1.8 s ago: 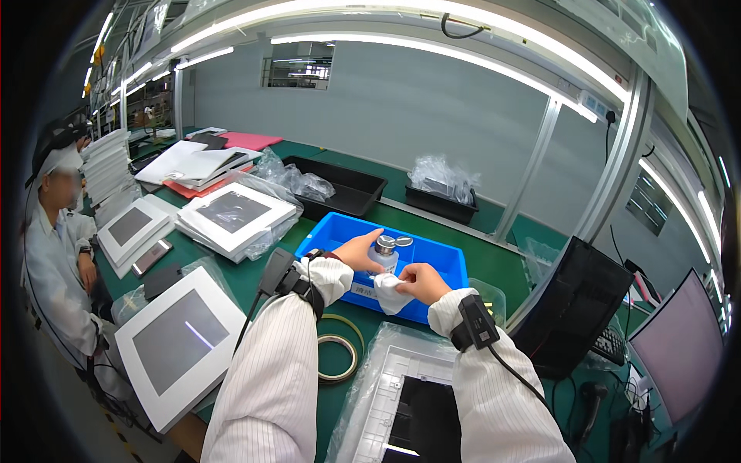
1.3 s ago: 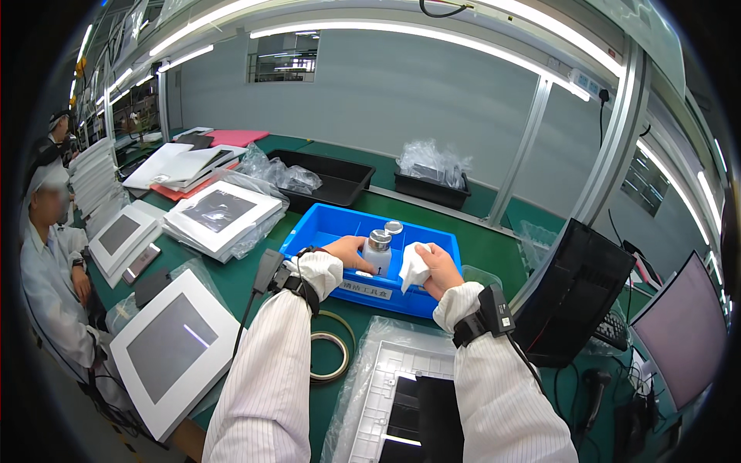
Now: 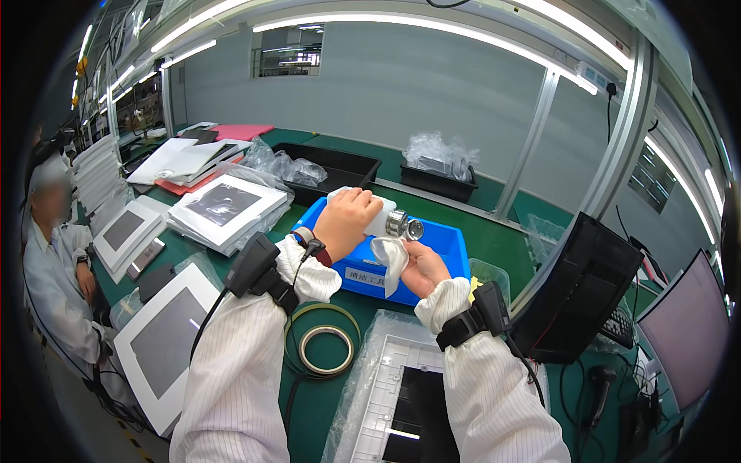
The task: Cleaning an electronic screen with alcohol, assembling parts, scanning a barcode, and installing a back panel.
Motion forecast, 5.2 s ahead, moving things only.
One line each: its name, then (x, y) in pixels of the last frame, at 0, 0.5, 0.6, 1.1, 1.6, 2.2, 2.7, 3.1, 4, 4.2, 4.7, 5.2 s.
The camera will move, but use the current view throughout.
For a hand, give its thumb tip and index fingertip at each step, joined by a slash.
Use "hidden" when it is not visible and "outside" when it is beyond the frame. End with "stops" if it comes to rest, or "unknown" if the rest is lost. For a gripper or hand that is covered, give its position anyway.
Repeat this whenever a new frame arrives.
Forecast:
white alcohol dispenser bottle with metal cap: (373, 214) (370, 207) (370, 204) (372, 200) (371, 196) (372, 195) (372, 191) (380, 204) (381, 216) (383, 219) (380, 230) (378, 244)
white cleaning cloth: (390, 259) (386, 259) (385, 258) (383, 255) (382, 252) (384, 251) (382, 249) (387, 246) (405, 231) (404, 224) (435, 236) (433, 282)
left hand: (362, 232)/(374, 207) (361, 222)/(374, 201) (361, 219)/(374, 201) (368, 211)/(378, 198) (368, 208)/(378, 195) (371, 207)/(381, 196) (372, 204)/(380, 194) (371, 214)/(380, 193) (390, 227)/(374, 205) (391, 233)/(375, 210) (389, 244)/(367, 223) (375, 247)/(358, 221)
right hand: (401, 239)/(393, 230) (395, 241)/(388, 228) (394, 243)/(387, 228) (393, 242)/(388, 226) (391, 241)/(387, 223) (393, 242)/(388, 224) (391, 242)/(387, 223) (396, 239)/(396, 219) (409, 223)/(407, 204) (411, 215)/(407, 196) (445, 228)/(441, 211) (446, 274)/(440, 251)

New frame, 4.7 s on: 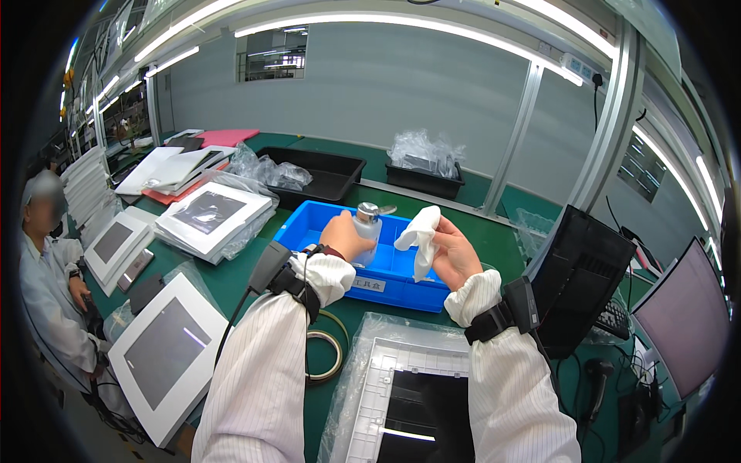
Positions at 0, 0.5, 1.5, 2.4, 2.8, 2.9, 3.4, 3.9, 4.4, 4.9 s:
white cleaning cloth: (420, 236) (417, 284) (383, 435) (402, 366) (396, 452) (391, 457) (400, 348) (416, 462) (439, 389) (455, 415)
left hand: (374, 246)/(352, 225) (359, 250)/(341, 224) (361, 445)/(375, 437) (385, 373)/(395, 367) (374, 458)/(393, 451) outside (386, 361)/(397, 354) outside (424, 401)/(426, 397) (431, 427)/(446, 416)
right hand: (429, 227)/(425, 211) (430, 275)/(423, 252) outside outside outside outside outside outside stops

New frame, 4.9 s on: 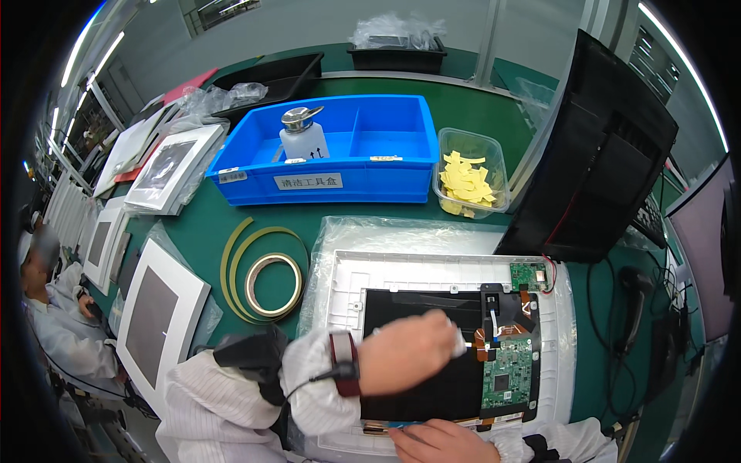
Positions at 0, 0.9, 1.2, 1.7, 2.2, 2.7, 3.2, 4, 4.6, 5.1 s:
white cleaning cloth: (459, 343) (460, 282) (455, 402) (460, 327) (388, 296) (385, 394) (393, 409) (354, 392) (378, 412) (372, 382)
left hand: (429, 361)/(447, 344) (441, 296)/(453, 283) (431, 416)/(450, 406) (447, 340)/(455, 329) (370, 316)/(376, 307) (360, 412)/(374, 398) (373, 424)/(377, 416) (355, 445)/(355, 440) (350, 429)/(361, 413) (352, 412)/(373, 393)

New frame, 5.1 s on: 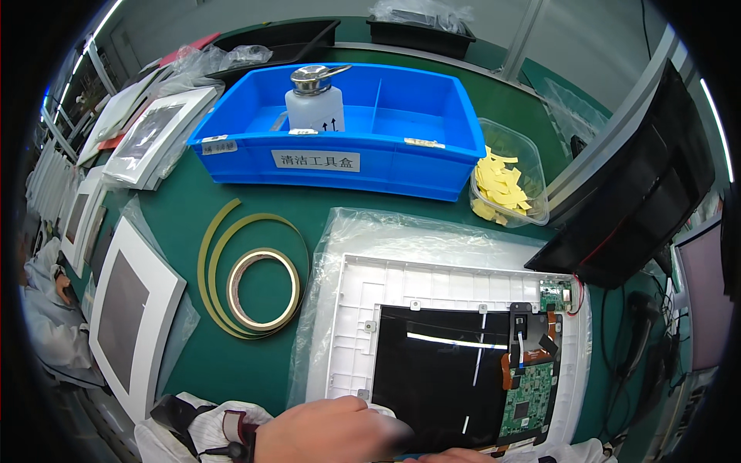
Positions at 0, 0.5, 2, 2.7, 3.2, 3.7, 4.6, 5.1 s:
white cleaning cloth: (384, 413) (347, 415) (345, 416) (399, 423) (451, 427) (423, 294) (484, 429) (432, 212)
left hand: (360, 446)/(385, 426) outside outside (369, 439)/(401, 428) (417, 442)/(441, 429) (392, 300)/(408, 291) (459, 436)/(473, 429) (417, 203)/(420, 194)

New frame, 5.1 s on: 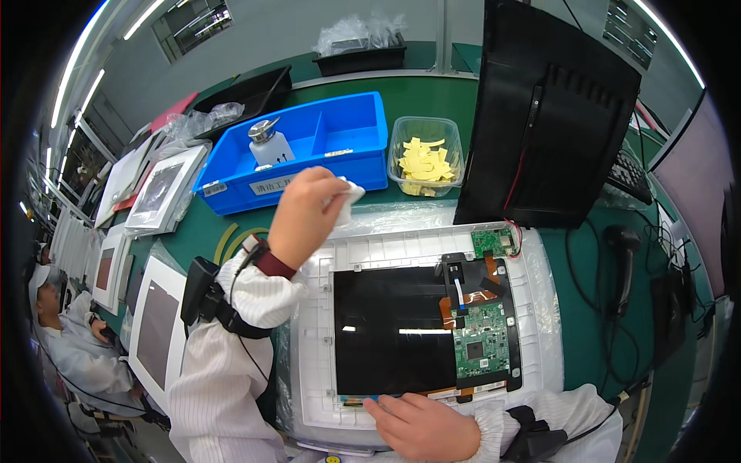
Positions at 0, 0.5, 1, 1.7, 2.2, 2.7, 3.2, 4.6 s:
white cleaning cloth: (347, 197) (283, 157) (273, 170) stops
left hand: (345, 195)/(346, 189) (282, 144)/(280, 142) (306, 219)/(289, 217) (302, 305)/(289, 290) (190, 351)/(178, 329) (310, 308)/(310, 292) (301, 313)/(314, 294) (299, 312)/(313, 297)
right hand: (397, 443)/(390, 421) (396, 441)/(390, 421) (401, 426)/(392, 408) (597, 171)/(615, 160) (557, 228)/(551, 206) (491, 268)/(468, 251) (487, 272)/(461, 262) (491, 277)/(465, 265)

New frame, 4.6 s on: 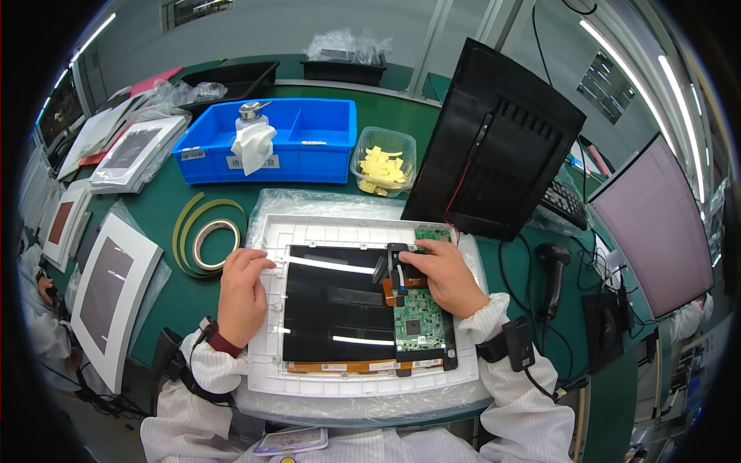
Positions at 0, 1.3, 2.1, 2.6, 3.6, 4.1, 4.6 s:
black handheld barcode scanner: (552, 270) (552, 270) hidden hidden (544, 263) (560, 269) (519, 350)
left hand: (252, 282)/(268, 268) (253, 281)/(268, 267) (256, 277)/(270, 266) (260, 274)/(270, 266) (398, 417)/(421, 384) (413, 411)/(438, 372) (412, 411)/(434, 372)
right hand: (430, 270)/(407, 257) (431, 301)/(407, 306) (527, 194)/(537, 192) (532, 177)/(537, 173) (556, 253)/(549, 261) (561, 266)/(556, 267) (520, 383)/(507, 361)

